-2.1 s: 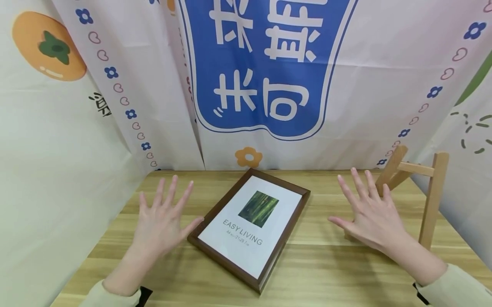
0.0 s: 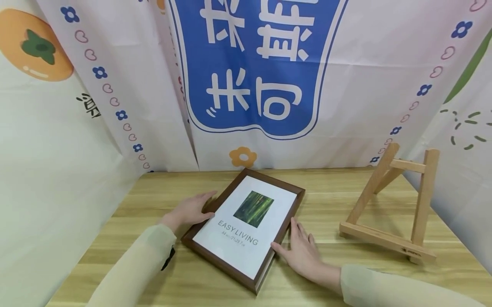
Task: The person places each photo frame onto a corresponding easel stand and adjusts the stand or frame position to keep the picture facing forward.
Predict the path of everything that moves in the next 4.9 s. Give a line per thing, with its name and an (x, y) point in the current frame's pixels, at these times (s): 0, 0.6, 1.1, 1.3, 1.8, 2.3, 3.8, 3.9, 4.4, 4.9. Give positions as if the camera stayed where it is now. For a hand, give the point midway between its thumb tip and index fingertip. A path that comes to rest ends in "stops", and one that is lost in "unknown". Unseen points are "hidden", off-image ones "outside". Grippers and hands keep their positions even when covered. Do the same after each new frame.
brown wooden photo frame: (246, 224) (247, 225) (246, 225) (248, 224) (250, 226) (251, 227) (283, 178) (290, 173) (326, 153) (372, 143)
left hand: (210, 202) (212, 203) (210, 208) (210, 212) (210, 217) (210, 219) (226, 185) (231, 181) (260, 162) (296, 152)
right hand: (276, 229) (276, 229) (279, 222) (281, 219) (282, 220) (283, 221) (326, 181) (333, 179) (373, 166) (422, 164)

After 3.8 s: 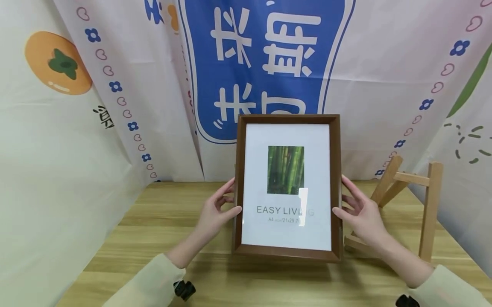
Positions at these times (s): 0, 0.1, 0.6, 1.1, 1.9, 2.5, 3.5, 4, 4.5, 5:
brown wooden photo frame: (287, 186) (293, 182) (328, 162) (372, 154) (414, 174) (419, 180) (419, 183) (418, 181) (418, 180) (411, 179)
light wooden easel stand: (404, 216) (404, 216) (404, 216) (404, 216) (404, 216) (404, 216) (404, 216) (397, 249) (395, 248) (389, 246)
left hand: (231, 193) (236, 189) (265, 171) (300, 162) (340, 175) (345, 180) (339, 210) (339, 216) (339, 217) (334, 215)
right hand: (330, 191) (336, 188) (375, 176) (424, 175) (474, 200) (473, 203) (467, 241) (443, 250) (437, 248) (429, 241)

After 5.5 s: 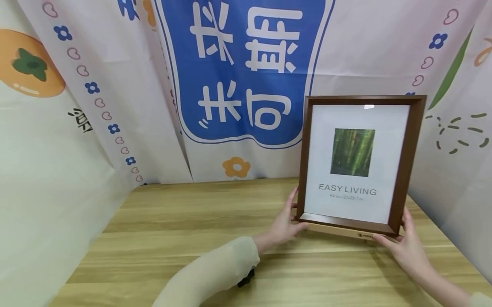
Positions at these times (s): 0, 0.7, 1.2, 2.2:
brown wooden photo frame: (356, 164) (315, 158) (296, 157) (281, 157)
light wooden easel stand: (344, 232) (309, 225) (292, 223) (280, 222)
left hand: (295, 206) (266, 205) (249, 204) (237, 205)
right hand: (378, 217) (342, 206) (323, 204) (309, 202)

